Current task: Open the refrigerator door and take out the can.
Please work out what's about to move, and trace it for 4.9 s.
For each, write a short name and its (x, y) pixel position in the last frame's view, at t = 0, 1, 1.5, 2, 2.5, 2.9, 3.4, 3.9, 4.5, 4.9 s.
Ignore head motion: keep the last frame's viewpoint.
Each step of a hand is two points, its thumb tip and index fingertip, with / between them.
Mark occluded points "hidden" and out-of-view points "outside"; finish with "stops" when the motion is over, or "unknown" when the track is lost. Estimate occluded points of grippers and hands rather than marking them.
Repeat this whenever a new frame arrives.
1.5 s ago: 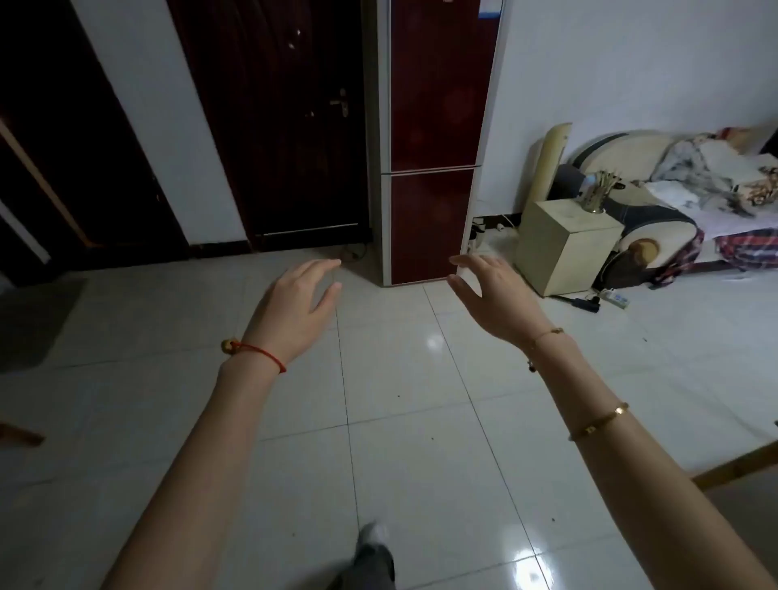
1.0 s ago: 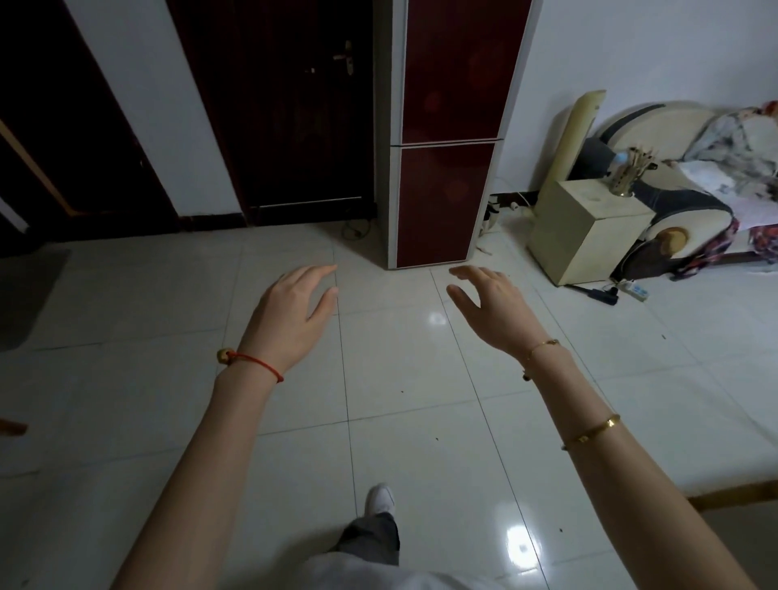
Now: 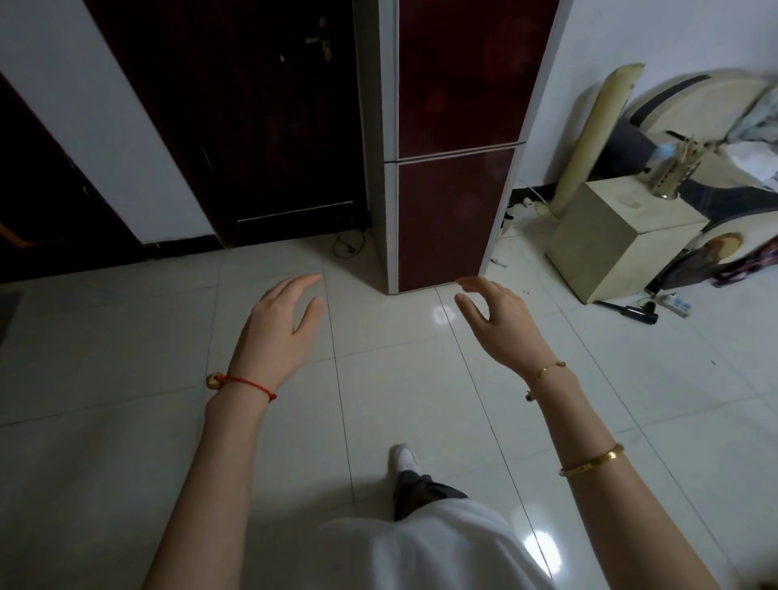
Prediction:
dark red upper refrigerator door: (468, 75) (468, 75) (468, 75) (468, 75) (468, 75) (479, 32) (482, 30) (501, 63) (579, 81) (616, 67)
left hand: (317, 299)/(318, 275) (323, 135)/(323, 126) (341, 79)/(342, 68) (374, 58)/(368, 41) (381, 47)/(378, 32) (382, 53)/(376, 35) (383, 55)/(383, 39) (422, 66)/(431, 60) (470, 49)/(479, 24) (528, 47)/(539, 21)
right hand: (458, 297)/(460, 284) (401, 142)/(402, 143) (400, 96)/(403, 99) (403, 96)/(408, 101) (404, 86)/(411, 91) (400, 82)/(406, 85) (404, 75)/(414, 75) (430, 75)/(459, 66) (515, 94)/(538, 85) (588, 99)/(598, 89)

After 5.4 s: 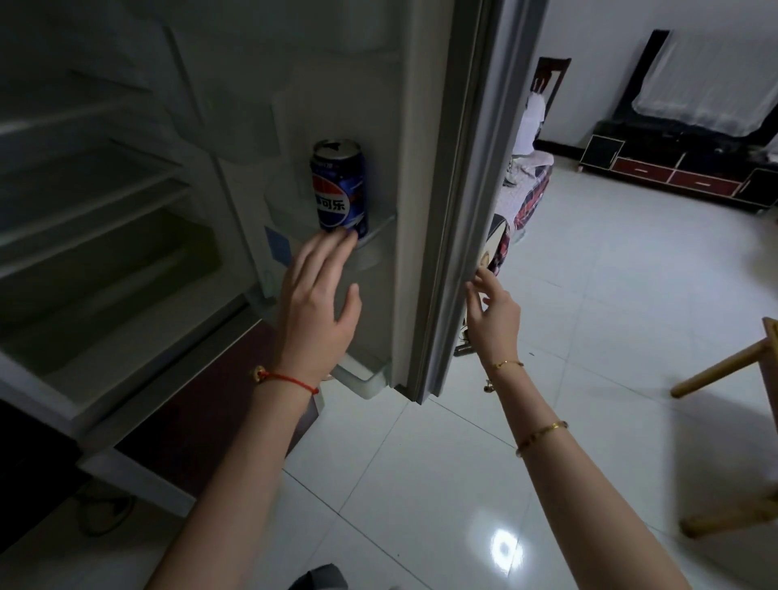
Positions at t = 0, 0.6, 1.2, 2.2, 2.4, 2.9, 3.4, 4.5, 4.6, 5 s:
dark red upper refrigerator door: (359, 176) (361, 148) (356, 120) (360, 112) (373, 124) (406, 167) (382, 204) (95, 211) (87, 213) (43, 194)
blue Pepsi can: (339, 190) (339, 190) (418, 145) (445, 113) (454, 140) (457, 244) (397, 355) outside outside outside
left hand: (352, 283)/(349, 234) (407, 223)/(407, 192) (438, 148)/(402, 117) (466, 118)/(424, 85) (477, 143)/(431, 111) (483, 249)/(427, 215) (426, 357)/(356, 334) outside outside outside
right hand: (471, 285)/(468, 269) (499, 243)/(495, 230) (504, 209)/(497, 199) (503, 207)/(496, 197) (504, 215)/(498, 203) (497, 252)/(488, 240) (448, 310)/(442, 279) (117, 393)/(81, 365) (90, 390)/(57, 360) (40, 355)/(26, 327)

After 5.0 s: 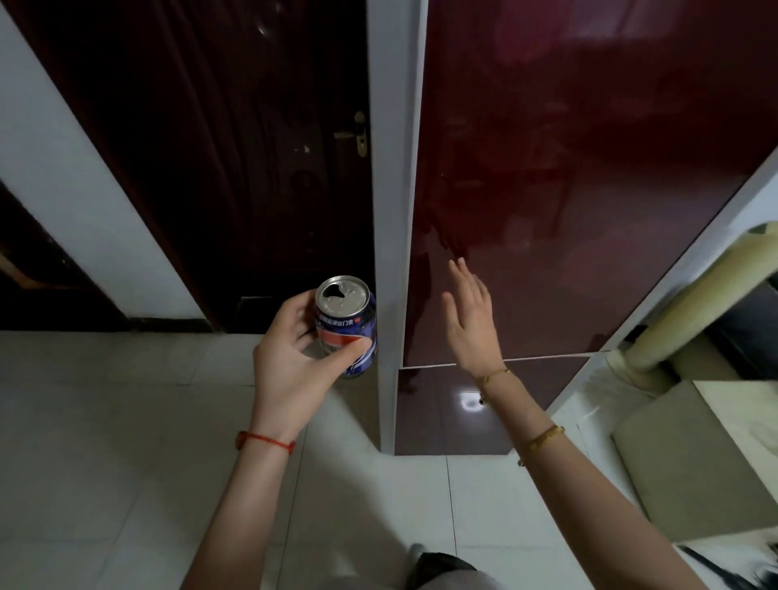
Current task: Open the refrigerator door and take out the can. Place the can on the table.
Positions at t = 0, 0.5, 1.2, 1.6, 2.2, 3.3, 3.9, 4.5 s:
dark red upper refrigerator door: (559, 182) (551, 159) (545, 219) (545, 219) (545, 219) hidden hidden hidden
blue Pepsi can: (345, 325) (382, 288) (476, 358) (601, 546) hidden hidden hidden hidden
left hand: (367, 348)/(332, 296) (400, 307)/(369, 259) (482, 390)/(473, 328) (586, 582)/(598, 495) unknown
right hand: (447, 292)/(451, 265) (450, 271)/(451, 255) (511, 397)/(471, 392) outside/(563, 564) outside unknown

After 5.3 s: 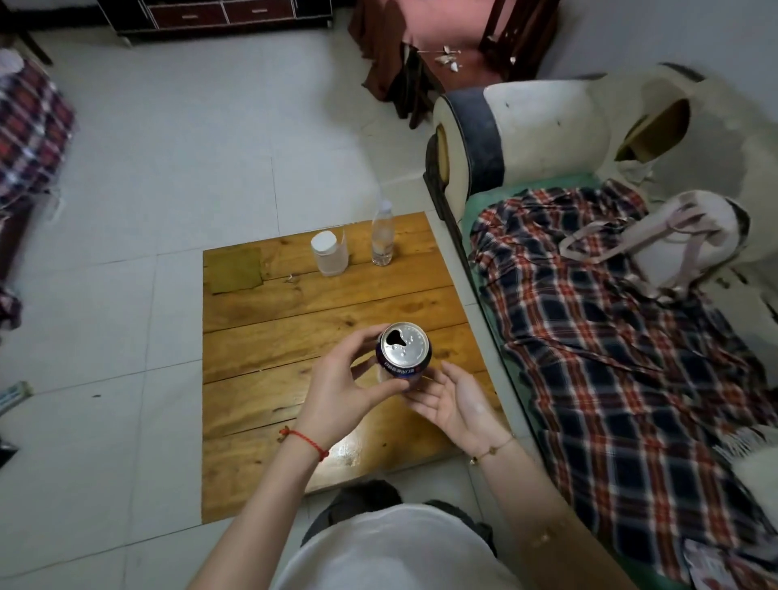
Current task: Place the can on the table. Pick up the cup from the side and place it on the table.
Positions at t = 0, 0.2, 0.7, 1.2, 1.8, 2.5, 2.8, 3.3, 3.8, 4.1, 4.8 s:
blue Pepsi can: (402, 355) (402, 322) (405, 327) (402, 347) (403, 353) (403, 353) (403, 353) (403, 353) hidden hidden hidden
left hand: (409, 387)/(394, 329) (410, 344)/(393, 300) (412, 340)/(393, 314) (411, 358)/(390, 338) (411, 367)/(380, 343) (326, 421)/(314, 397) (221, 537)/(203, 505) outside outside outside outside
right hand: (438, 364)/(416, 368) (426, 339)/(411, 341) (420, 342)/(411, 335) (414, 353)/(407, 351) (421, 359)/(418, 351) (404, 366)/(397, 344) (317, 415)/(305, 389) outside outside outside outside

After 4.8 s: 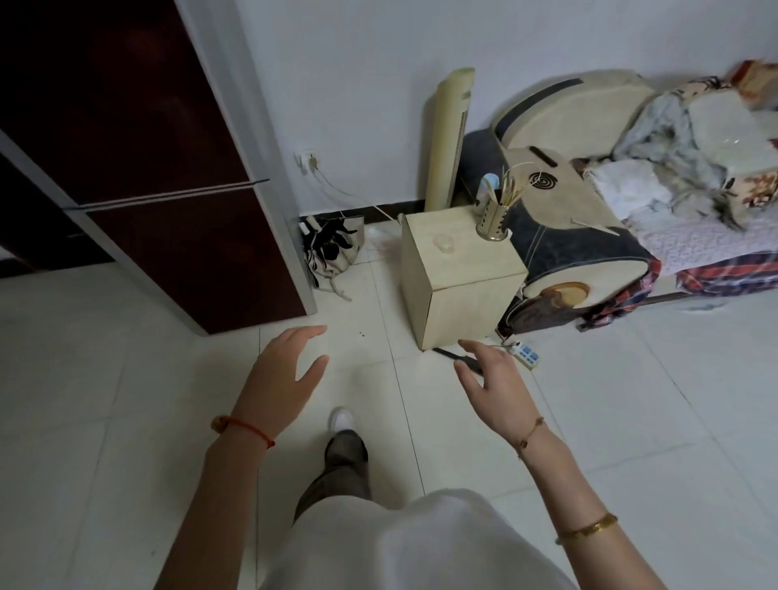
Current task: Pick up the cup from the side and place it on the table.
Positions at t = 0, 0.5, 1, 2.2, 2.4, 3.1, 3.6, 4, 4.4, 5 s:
clear plastic cup: (444, 242) (444, 242) (444, 242) (444, 242) (444, 242) (452, 221) (449, 191) (455, 209) (430, 285) (326, 495)
left hand: (324, 358)/(323, 330) (328, 190)/(336, 175) (376, 170)/(385, 156) (432, 228)/(448, 219) (436, 240)/(453, 229) (444, 219)/(457, 212) (438, 188)/(457, 183) (440, 199)/(470, 199) (408, 267)/(440, 278) (306, 461)/(336, 501)
right hand: (457, 364)/(460, 347) (425, 228)/(433, 222) (435, 207)/(442, 209) (464, 245)/(462, 246) (461, 251)/(459, 251) (458, 226)/(455, 230) (452, 203)/(448, 203) (450, 227)/(451, 226) (409, 302)/(415, 300) (289, 508)/(311, 499)

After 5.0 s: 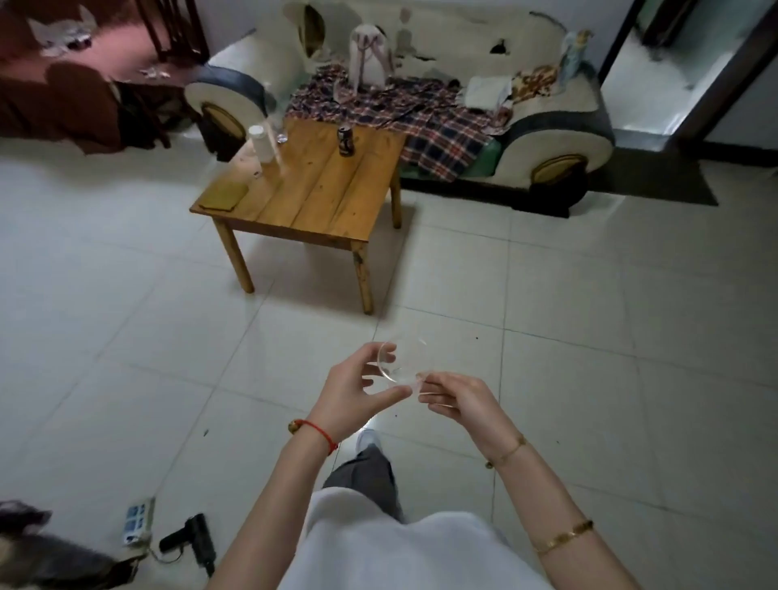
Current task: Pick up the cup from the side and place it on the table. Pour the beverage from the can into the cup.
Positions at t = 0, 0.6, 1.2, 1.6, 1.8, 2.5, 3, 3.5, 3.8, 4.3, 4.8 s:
blue Pepsi can: (345, 141) (345, 141) (345, 141) (345, 141) (345, 141) (345, 141) (345, 141) (347, 141) (347, 138) (342, 63) (337, 16)
clear plastic cup: (404, 364) (470, 193) (490, 114) (482, 84) (462, 84) (365, 62) (343, 82) (346, 119) (343, 118) (333, 66) (332, 26)
left hand: (410, 389)/(396, 351) (475, 204)/(464, 182) (499, 117)/(486, 106) (495, 82)/(478, 73) (477, 80)/(457, 71) (376, 69)/(355, 63) (354, 87)/(335, 80) (356, 119)/(339, 120) (353, 118)/(336, 120) (344, 70)/(325, 67) (344, 33)/(322, 27)
right hand: (435, 377)/(418, 380) (491, 214)/(477, 212) (501, 129)/(492, 134) (492, 98)/(484, 104) (473, 97)/(465, 104) (385, 79)/(380, 88) (361, 101)/(358, 103) (351, 137)/(347, 133) (348, 135)/(344, 131) (345, 56)/(337, 51) (344, 8)/outside

